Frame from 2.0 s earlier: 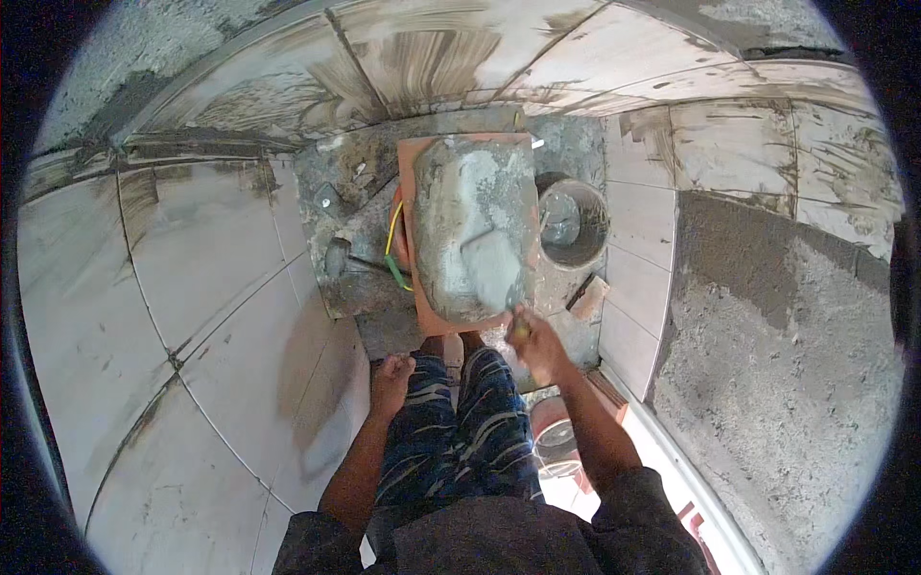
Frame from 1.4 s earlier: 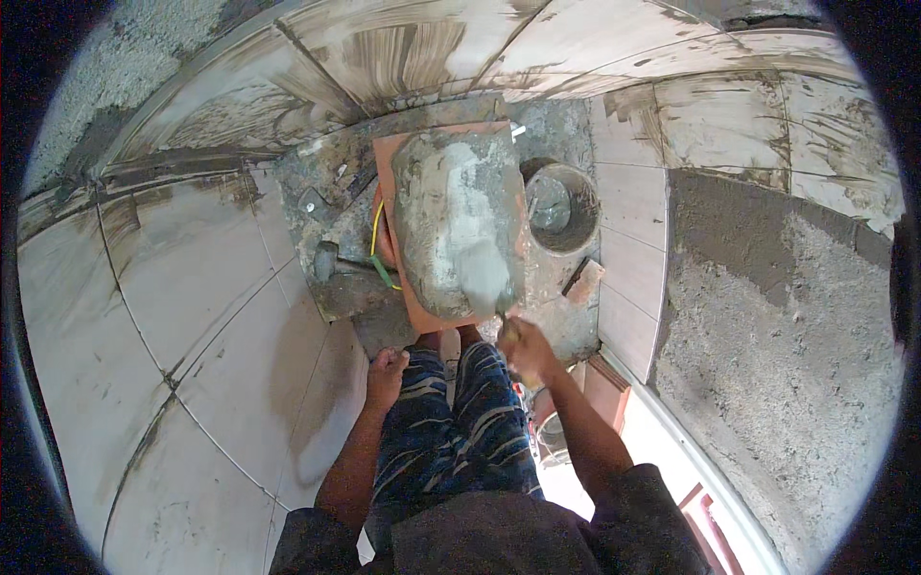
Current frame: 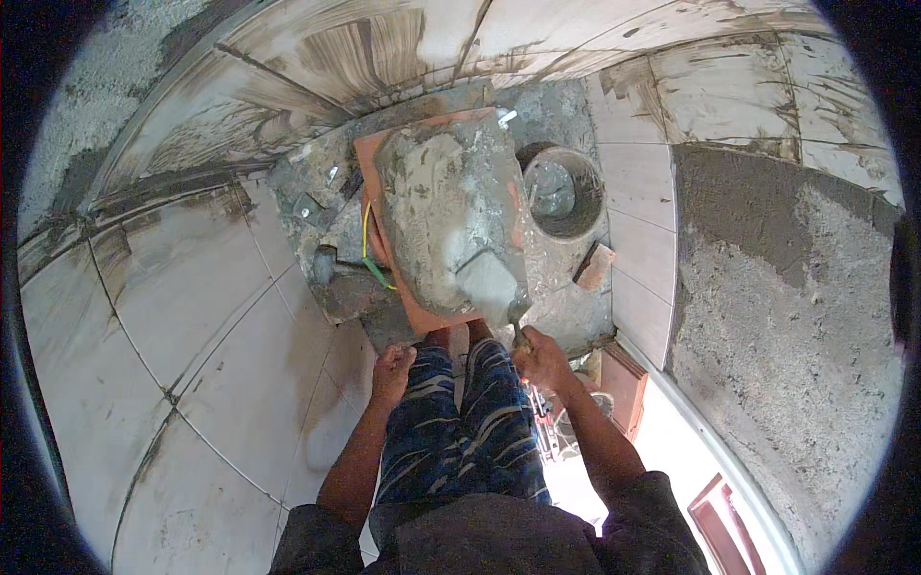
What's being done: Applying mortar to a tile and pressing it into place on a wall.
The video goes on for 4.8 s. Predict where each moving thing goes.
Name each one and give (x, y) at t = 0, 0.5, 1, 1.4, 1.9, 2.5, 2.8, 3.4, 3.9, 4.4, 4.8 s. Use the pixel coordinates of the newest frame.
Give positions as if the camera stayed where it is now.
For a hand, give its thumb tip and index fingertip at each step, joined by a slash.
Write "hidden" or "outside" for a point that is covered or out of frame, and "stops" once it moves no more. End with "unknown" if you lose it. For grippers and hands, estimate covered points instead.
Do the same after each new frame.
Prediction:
square-bladed trowel with yellow handle: (498, 298) (481, 279) (466, 197) (481, 267) (485, 211) (495, 286) (507, 274) (520, 290) (481, 282) (483, 188) (475, 264)
right hand: (516, 357)/(520, 349) (504, 338)/(510, 327) (490, 251)/(490, 228) (513, 319)/(505, 290) (502, 261)/(498, 242) (511, 339)/(516, 333) (512, 331)/(517, 313) (518, 337)/(524, 334) (497, 336)/(503, 319) (493, 236)/(495, 225) (492, 317)/(493, 296)

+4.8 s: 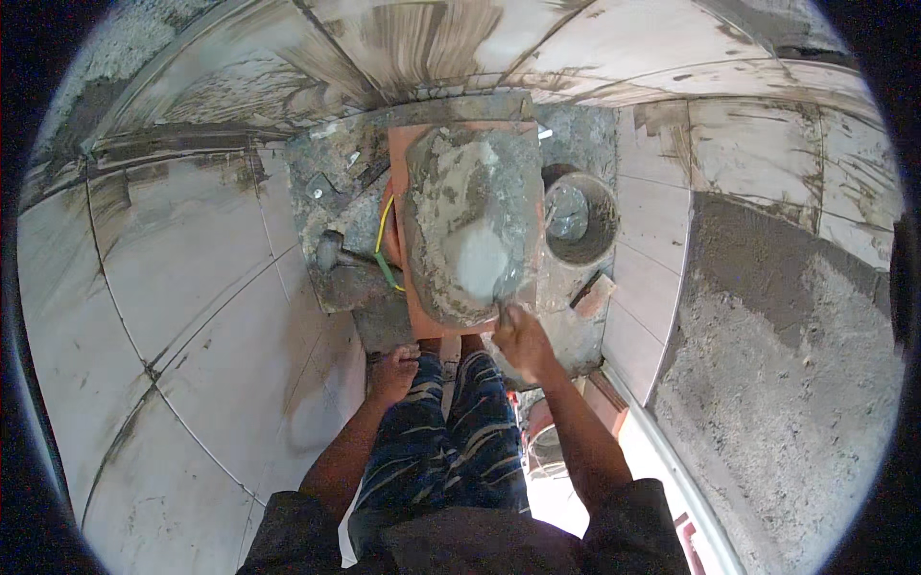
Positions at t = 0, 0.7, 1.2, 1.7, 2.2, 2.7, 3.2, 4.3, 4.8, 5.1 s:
square-bladed trowel with yellow handle: (488, 277) (491, 250) (490, 221) (515, 258) (485, 225) (507, 298) (470, 307) (498, 302) (518, 182) (514, 175)
left hand: (415, 359)/(417, 349) (421, 360)/(420, 347) (425, 358)/(425, 346) (439, 359)/(435, 346) (421, 358)/(417, 345) (418, 359)/(412, 350) (418, 359)/(416, 351) (424, 352)/(421, 344) (443, 355)/(440, 347) (447, 357)/(445, 351)
right hand: (498, 333)/(501, 313) (503, 305)/(505, 285) (502, 277)/(501, 262) (519, 306)/(520, 295) (489, 278)/(496, 265) (493, 353)/(500, 332) (474, 358)/(482, 345) (544, 333)/(533, 309) (552, 236)/(549, 202) (556, 226)/(549, 203)

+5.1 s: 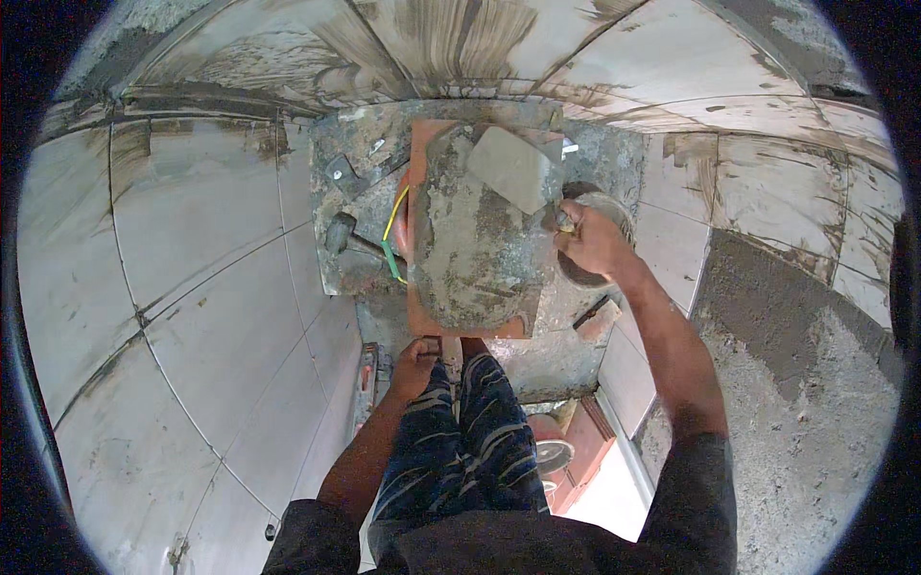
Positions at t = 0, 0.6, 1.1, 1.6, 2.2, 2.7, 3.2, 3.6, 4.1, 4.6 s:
square-bladed trowel with yellow handle: (525, 183) (515, 286) (520, 244) (536, 197) (550, 215) (508, 222) (477, 223) (489, 282) (527, 285) (524, 305)
left hand: (434, 358)/(433, 351) (442, 359)/(439, 350) (428, 352)/(428, 348) (435, 359)/(436, 349) (439, 354)/(442, 347) (417, 358)/(415, 345) (408, 353)/(407, 341) (408, 356)/(411, 345) (417, 357)/(415, 345) (419, 358)/(419, 347)
right hand: (561, 239)/(557, 216) (555, 332)/(554, 305) (557, 296)/(556, 266) (557, 263)/(560, 236) (526, 267)/(534, 249) (496, 277)/(503, 264) (476, 277)/(484, 259) (499, 340)/(507, 321) (540, 344)/(548, 317) (541, 362)/(550, 347)

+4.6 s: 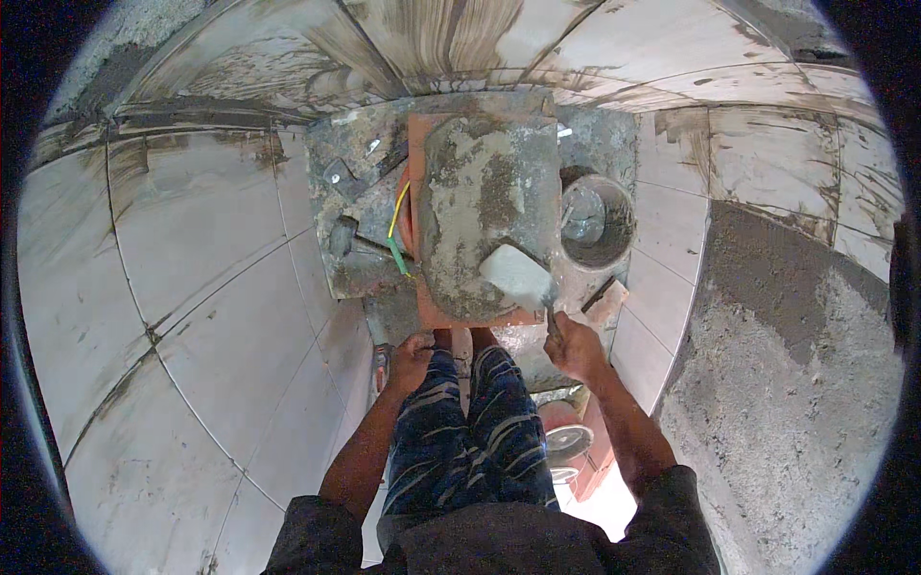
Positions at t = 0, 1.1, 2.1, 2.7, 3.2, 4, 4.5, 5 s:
square-bladed trowel with yellow handle: (528, 289) (507, 241) (518, 192) (542, 294) (526, 294) (517, 187) (510, 266) (515, 262)
left hand: (429, 353)/(427, 343) (437, 348)/(433, 339) (416, 354)/(411, 342) (416, 348)/(409, 342) (424, 347)/(421, 338) (415, 354)/(418, 353) (429, 355)/(426, 345) (410, 348)/(406, 343)
right hand: (550, 344)/(557, 329) (535, 295)/(539, 270) (520, 241)/(521, 225) (553, 351)/(560, 343) (543, 347)/(552, 336) (545, 248)/(541, 228) (520, 319)/(517, 298) (537, 315)/(539, 283)

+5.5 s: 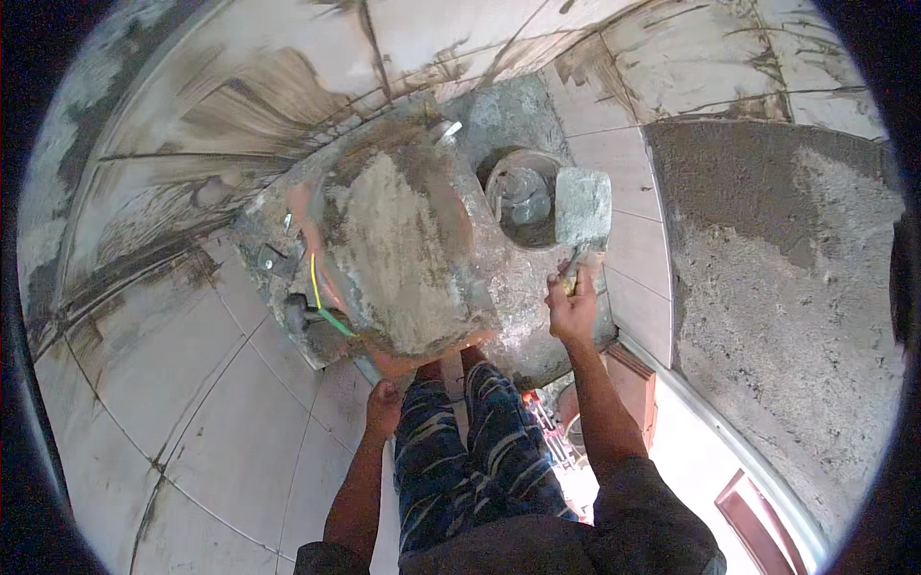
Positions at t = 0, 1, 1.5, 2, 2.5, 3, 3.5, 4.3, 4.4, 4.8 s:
square-bladed trowel with yellow handle: (580, 230) (550, 211) (548, 211) (549, 210) (553, 217) (544, 233) (533, 226) (519, 213) stops
large ceramic tile with terracotta back: (393, 252) (393, 252) (393, 252) (393, 252) (393, 252) (393, 252) (393, 252) (396, 247) (398, 249) (504, 320)
left hand: (399, 391)/(397, 390) (436, 404)/(433, 397) (423, 401)/(429, 404) (430, 405)/(429, 402) (423, 406)/(421, 401) (421, 406)/(418, 401) (430, 408)/(424, 399) (281, 192)/(295, 192) (279, 193)/(293, 191) (361, 190)/(382, 171)
right hand: (554, 277)/(561, 268) (573, 252)/(579, 239) (576, 257)/(579, 244) (564, 253)/(573, 239) (556, 265)/(566, 258) (551, 283)/(561, 277) (542, 271)/(556, 256) (491, 318)/(487, 314) (490, 320)/(485, 314) (546, 422)/(543, 418)

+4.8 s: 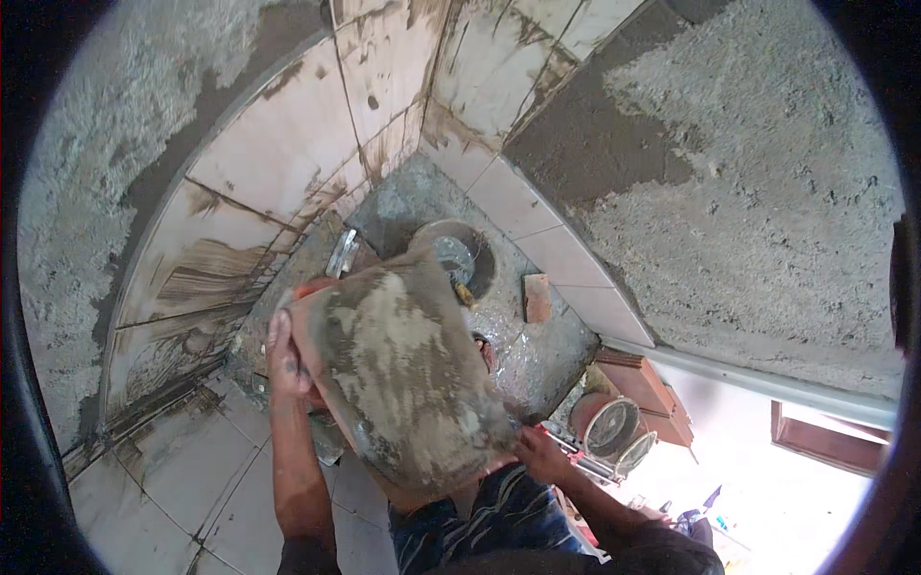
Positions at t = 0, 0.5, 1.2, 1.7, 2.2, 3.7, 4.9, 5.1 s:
large ceramic tile with terracotta back: (403, 369) (535, 306) (531, 265) (513, 250) (560, 244) (585, 186) (590, 174) (591, 167)
left hand: (280, 313)/(295, 294) (469, 212)/(481, 196) (486, 172)/(497, 167) (460, 173)/(463, 181) (517, 173)/(518, 179) (495, 171)/(509, 165) (511, 162)/(514, 153) (538, 178)/(515, 178)
right hand: (514, 444)/(515, 442) (599, 411)/(595, 413) (607, 361)/(590, 362) (609, 320)/(588, 317) (635, 307)/(625, 308) (675, 221)/(656, 220) (680, 219)/(658, 217) (680, 212)/(660, 207)

